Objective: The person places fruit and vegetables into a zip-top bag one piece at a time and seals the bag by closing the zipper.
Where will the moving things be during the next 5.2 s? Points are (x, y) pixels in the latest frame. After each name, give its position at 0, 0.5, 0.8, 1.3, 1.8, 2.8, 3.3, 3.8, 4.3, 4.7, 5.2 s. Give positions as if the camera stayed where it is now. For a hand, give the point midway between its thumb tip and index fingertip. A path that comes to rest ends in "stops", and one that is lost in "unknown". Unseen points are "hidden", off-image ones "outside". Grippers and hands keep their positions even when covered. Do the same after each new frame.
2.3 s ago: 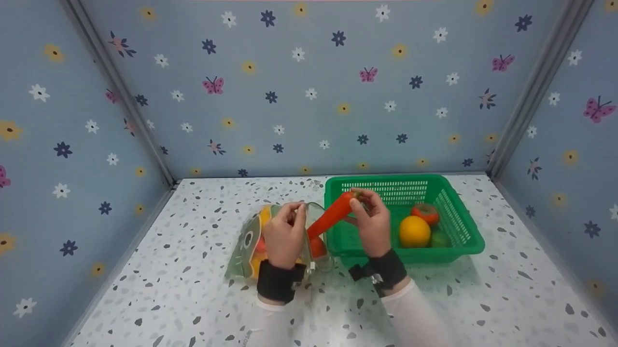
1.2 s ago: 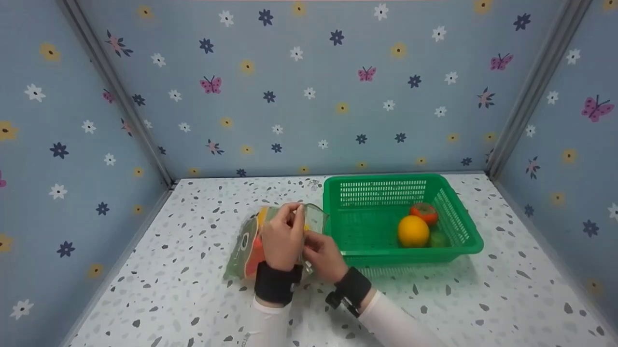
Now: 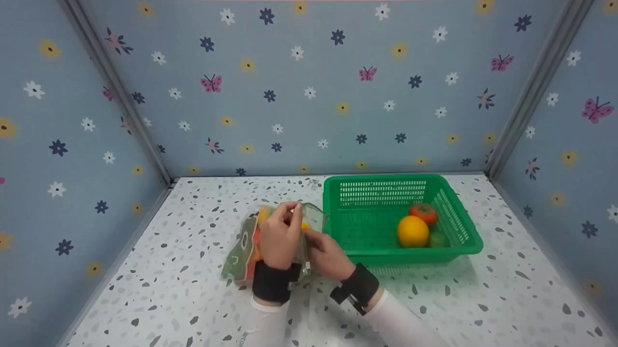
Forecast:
round yellow orange: (412, 231) (412, 231) (412, 231) (412, 231) (412, 231) (402, 230) (395, 215) (376, 201) (349, 213) (326, 232) (308, 233)
right hand: (290, 233) (301, 224) (319, 207) (364, 180) (385, 196) (383, 228) (375, 207) (360, 188) (338, 195) (312, 213) (300, 210)

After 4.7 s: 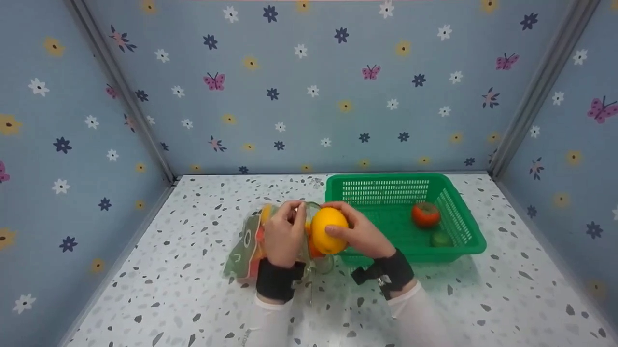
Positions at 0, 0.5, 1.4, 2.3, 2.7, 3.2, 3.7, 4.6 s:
round yellow orange: (329, 230) (311, 231) hidden (271, 231) stops

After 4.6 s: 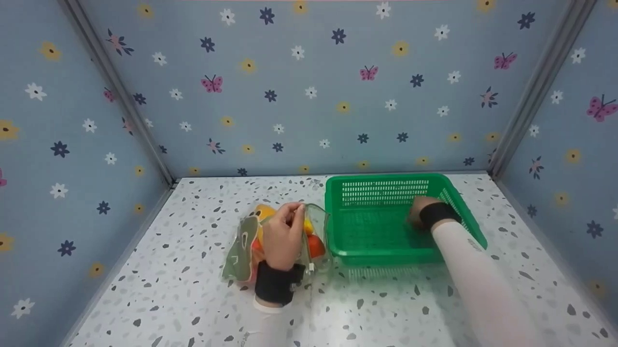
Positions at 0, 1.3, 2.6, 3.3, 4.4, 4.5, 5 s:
red-orange persimmon with green top: hidden (386, 190) (315, 232) (310, 244) (311, 249) (311, 249) (308, 244)
right hand: (407, 218) (372, 184) (302, 226) (296, 234) (302, 243) (305, 241) (319, 224)

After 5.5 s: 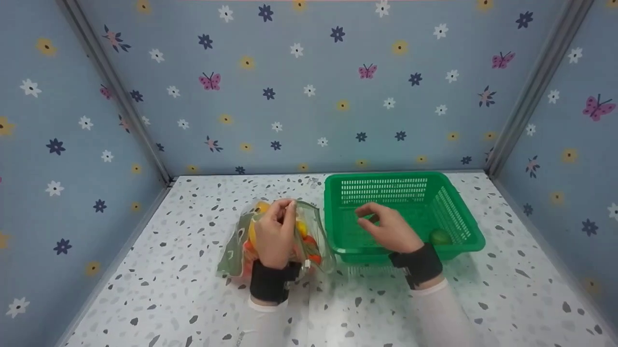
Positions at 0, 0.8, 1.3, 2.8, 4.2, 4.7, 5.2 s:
green lime: (439, 238) hidden hidden (377, 204) (304, 231) hidden hidden
right hand: (349, 212) (410, 215) (421, 234) (359, 200) (292, 227) (293, 231) (327, 240)

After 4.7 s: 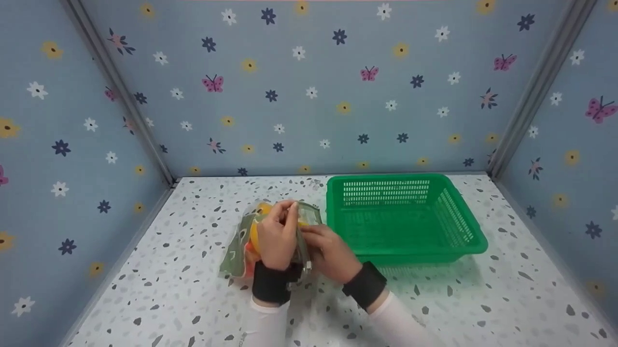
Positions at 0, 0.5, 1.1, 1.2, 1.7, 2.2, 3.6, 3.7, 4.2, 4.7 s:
clear zip-top bag with green print: (270, 244) (272, 243) (273, 244) (273, 242) (275, 217) (282, 216) (289, 229) (287, 229) (280, 218) (275, 217)
orange carrot: hidden hidden hidden hidden hidden (268, 242) (275, 248) (273, 247) (258, 235) (248, 225)
red-orange persimmon with green top: (309, 243) (309, 243) (304, 246) (304, 248) (292, 212) (297, 210) hidden hidden (279, 212) (276, 215)
left hand: (291, 200) (289, 199) (282, 198) (276, 196) (229, 157) (228, 148) (268, 153) (267, 150) (237, 166) (222, 174)
right hand: (295, 233) (329, 242) (320, 263) (319, 256) (303, 193) (290, 162) (259, 220) (255, 213) (236, 174) (232, 174)

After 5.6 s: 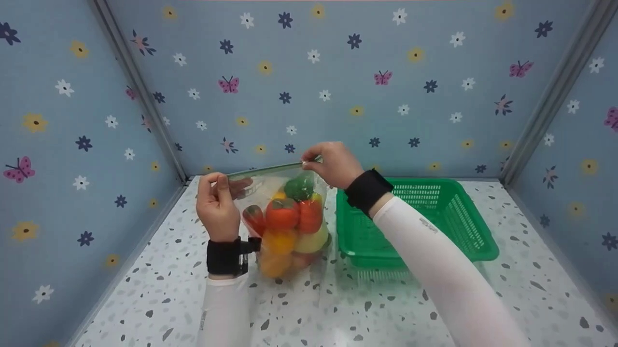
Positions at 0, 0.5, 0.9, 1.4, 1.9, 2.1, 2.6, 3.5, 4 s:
clear zip-top bag with green print: (285, 218) (284, 217) (284, 217) (284, 216) (282, 217) (280, 219) (258, 219) (284, 222) (281, 226)
orange carrot: (256, 221) (256, 221) (256, 222) (255, 221) (255, 223) (255, 232) (254, 222) (252, 208) (253, 208)
red-orange persimmon with green top: (282, 214) (282, 215) (282, 215) (281, 214) (280, 215) (277, 215) (286, 207) (297, 197) (298, 199)
green lime: (299, 188) (299, 189) (299, 190) (298, 189) (297, 189) (286, 188) (275, 187) (261, 186) (261, 189)
left hand: (220, 174) (221, 174) (220, 174) (218, 174) (215, 178) (224, 184) (275, 171) (284, 190) (281, 184)
right hand: (296, 161) (310, 157) (322, 153) (330, 149) (296, 230) (288, 233) (267, 227) (296, 200) (293, 206)

